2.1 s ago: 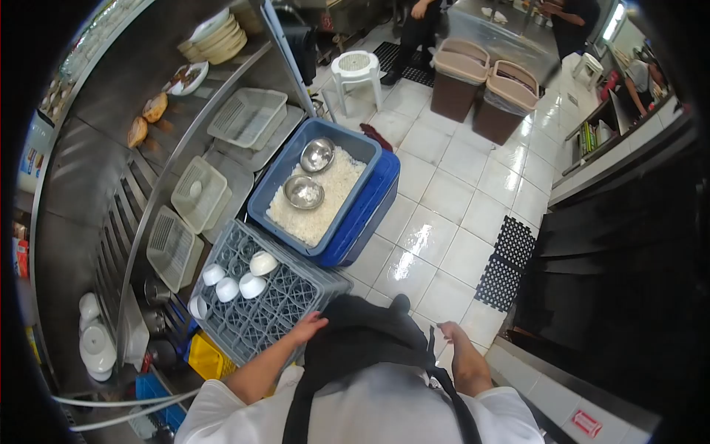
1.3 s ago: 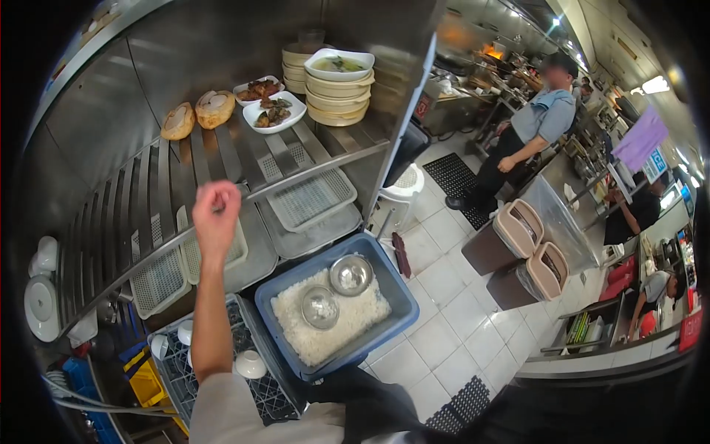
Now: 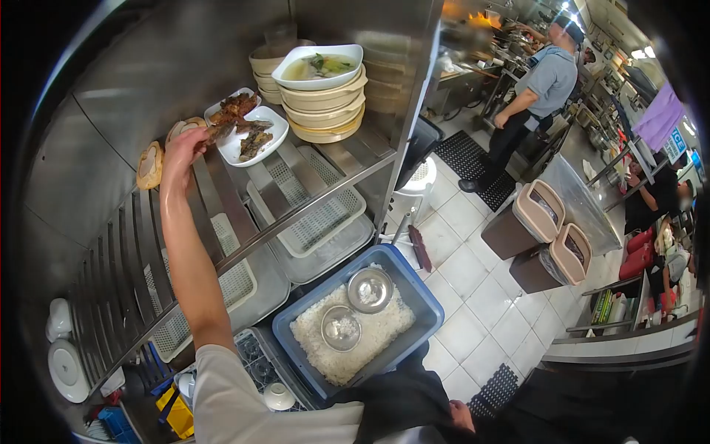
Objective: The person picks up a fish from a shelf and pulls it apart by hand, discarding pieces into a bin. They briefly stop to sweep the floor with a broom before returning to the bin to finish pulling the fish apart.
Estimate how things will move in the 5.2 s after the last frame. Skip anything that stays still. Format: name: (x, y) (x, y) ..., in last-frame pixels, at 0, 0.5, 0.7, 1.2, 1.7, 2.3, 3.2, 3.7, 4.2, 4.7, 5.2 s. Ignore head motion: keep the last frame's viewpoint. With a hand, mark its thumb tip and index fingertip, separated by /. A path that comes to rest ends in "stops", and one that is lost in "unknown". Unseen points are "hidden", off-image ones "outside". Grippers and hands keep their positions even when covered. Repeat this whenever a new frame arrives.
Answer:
small fried fish: (220, 131) (480, 335) (501, 364) (529, 413) (530, 426) (555, 399) (549, 409) (547, 407) (536, 406) (535, 412) (527, 419)
left hand: (205, 134)/(208, 132) (467, 318)/(472, 316) (496, 356)/(498, 352) (532, 406)/(540, 397) (539, 412)/(546, 405) (551, 396)/(556, 383) (545, 411)/(552, 402) (544, 414)/(553, 403) (540, 413)/(546, 403) (534, 417)/(540, 408) (527, 423)/(535, 415)
right hand: (450, 401)/(451, 400) (501, 359)/(515, 346) (510, 376)/(523, 363) (541, 413)/(548, 404) (546, 421)/(548, 414) (565, 406)/(569, 398) (550, 423)/(562, 416) (550, 424)/(557, 418) (540, 419)/(545, 411) (542, 426)/(542, 420) (537, 430)/(534, 424)

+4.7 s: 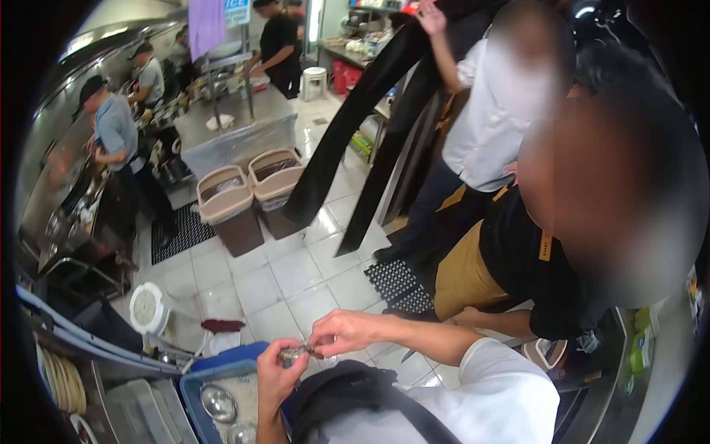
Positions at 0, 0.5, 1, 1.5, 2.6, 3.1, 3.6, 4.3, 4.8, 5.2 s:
small fried fish: (296, 353) (305, 362) (285, 363) (280, 380) (284, 351) (282, 366) (289, 354) (279, 364) stops
small torn piece of fish: hidden hidden hidden hidden hidden (313, 318) hidden hidden (230, 297) (240, 265)
left hand: (306, 353)/(298, 343) (310, 363)/(303, 351) (292, 365)/(290, 355) (285, 385)/(280, 371) (285, 358)/(276, 346) (282, 374)/(275, 362) (292, 360)/(280, 346) (283, 369)/(271, 357) stops
right hand: (322, 347)/(315, 344) (324, 354)/(319, 352) (312, 356)/(309, 351) (302, 363)/(300, 366) (296, 321)/(293, 327) (316, 303)/(311, 310) (400, 408)/(385, 409) outside (248, 318)/(226, 301) (256, 280)/(245, 277)

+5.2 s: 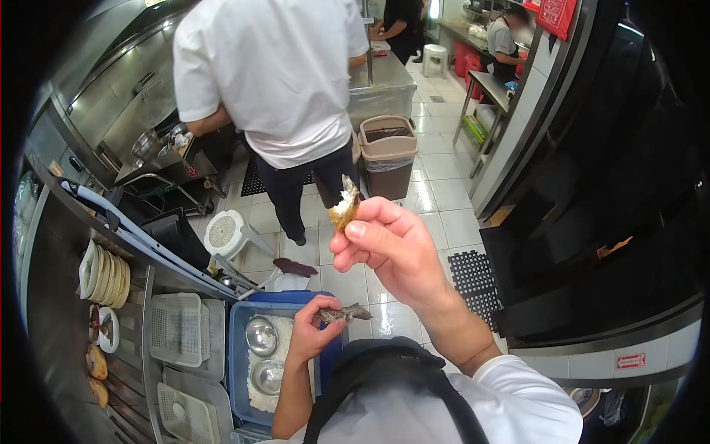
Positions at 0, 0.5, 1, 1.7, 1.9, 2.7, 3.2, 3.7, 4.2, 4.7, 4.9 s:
small fried fish: (342, 314) (337, 316) (344, 312) (344, 318) (343, 317) (345, 315) (347, 312) (336, 295) (354, 262) (354, 274) (349, 272)
small torn piece of fish: (345, 204) (366, 265) (412, 313) (505, 406) (532, 431) (391, 194) (386, 218) (388, 220) (364, 272) (362, 282) (370, 283)
left hand: (345, 320)/(339, 305) (341, 321)/(336, 307) (345, 319)/(339, 304) (346, 322)/(340, 308) (345, 323)/(339, 309) (347, 321)/(341, 306) (347, 319)/(341, 304) (336, 300)/(331, 289) (349, 275)/(350, 262) (355, 284)/(353, 273) (343, 281)/(343, 273)
right hand: (357, 224)/(347, 218) (375, 274)/(363, 258) outside outside (515, 417)/(502, 412) (409, 207)/(412, 185) (414, 219)/(426, 198) (403, 231)/(399, 228) (379, 277)/(379, 278) (375, 284)/(372, 283) (377, 281)/(367, 277)

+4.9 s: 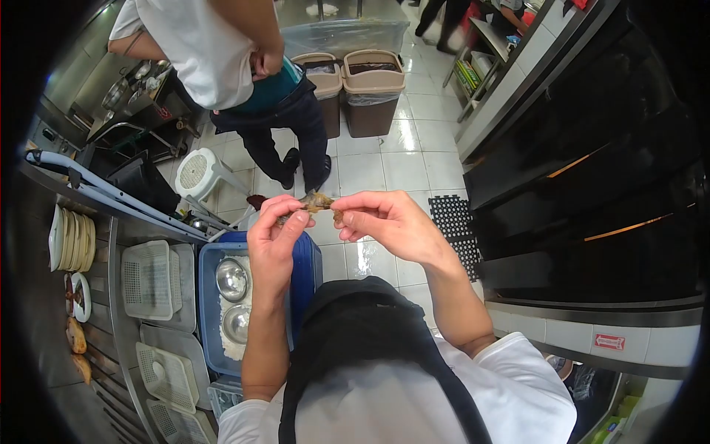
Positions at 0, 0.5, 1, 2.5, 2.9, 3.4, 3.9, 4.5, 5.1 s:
small fried fish: (312, 203) (299, 204) (298, 208) (258, 216) (303, 252) hidden hidden (484, 334) (547, 429)
small torn piece of fish: (337, 218) (359, 270) hidden hidden hidden hidden hidden hidden hidden
left hand: (304, 214)/(305, 205) (289, 216)/(290, 206) (289, 232)/(286, 218) (264, 233)/(261, 221) (298, 261)/(300, 254) (380, 333)/(378, 333) (434, 329)/(430, 331) (485, 341)/(482, 342) (549, 428)/(548, 428)
right hand: (346, 215)/(334, 210) (371, 266)/(357, 256) outside (273, 232)/(271, 213) (322, 274)/(319, 270) outside unknown

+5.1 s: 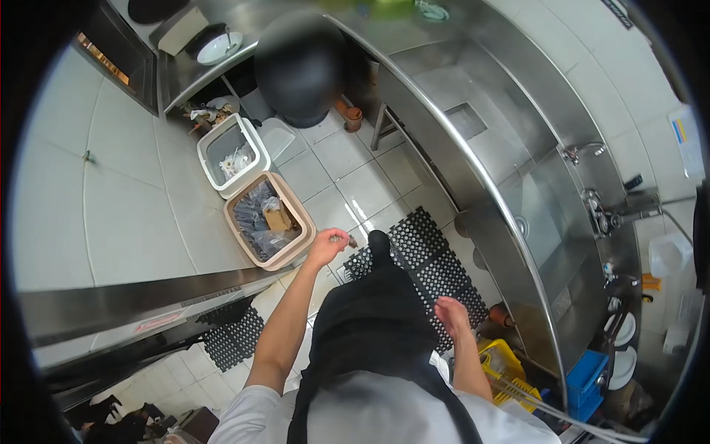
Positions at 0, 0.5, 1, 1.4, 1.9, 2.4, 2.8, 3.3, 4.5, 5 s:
small fried fish: (347, 240) (314, 252) (285, 265) (287, 231) (330, 232) (363, 265) (387, 276) (367, 300) (353, 314) (354, 316)
left hand: (345, 238)/(345, 238) (310, 251)/(310, 249) (283, 265)/(278, 265) (285, 234)/(282, 232) (330, 231)/(328, 227) (365, 262)/(364, 258) (388, 276)/(388, 272) (371, 300)/(372, 294) (356, 312)/(356, 308) (356, 314)/(356, 310)
right hand: (440, 297)/(440, 295) (385, 59)/(385, 55) outside (387, 218)/(395, 218) (425, 303)/(418, 308) (431, 379)/(424, 380) (349, 404)/(344, 404) (367, 426)/(365, 422) (351, 426)/(349, 425) (368, 421)/(366, 419)

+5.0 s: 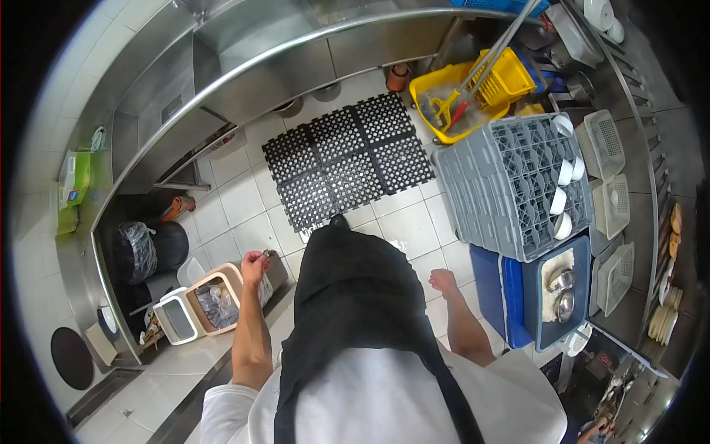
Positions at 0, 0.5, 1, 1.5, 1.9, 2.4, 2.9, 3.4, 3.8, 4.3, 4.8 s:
small fried fish: (267, 254) (266, 242) (269, 211) (346, 199) (402, 226) (487, 287) (474, 269) (489, 303) (498, 327) (489, 331) (475, 325)
left hand: (264, 252)/(261, 250) (264, 239)/(261, 237) (267, 209)/(264, 208) (345, 193)/(344, 189) (402, 221)/(400, 217) (480, 282)/(483, 277) (474, 269)/(474, 265) (491, 302)/(488, 300) (504, 319)/(504, 315) (490, 329)/(491, 326) (475, 324)/(472, 323)
right hand: (430, 267)/(429, 267) (422, 249)/(421, 251) (444, 222)/(441, 225) (400, 362)/(395, 366) (411, 329)/(411, 326) (496, 299)/(494, 291) (463, 365)/(455, 367) (513, 363)/(508, 362) (562, 328)/(558, 324) (563, 329)/(562, 327) (541, 360)/(540, 362)

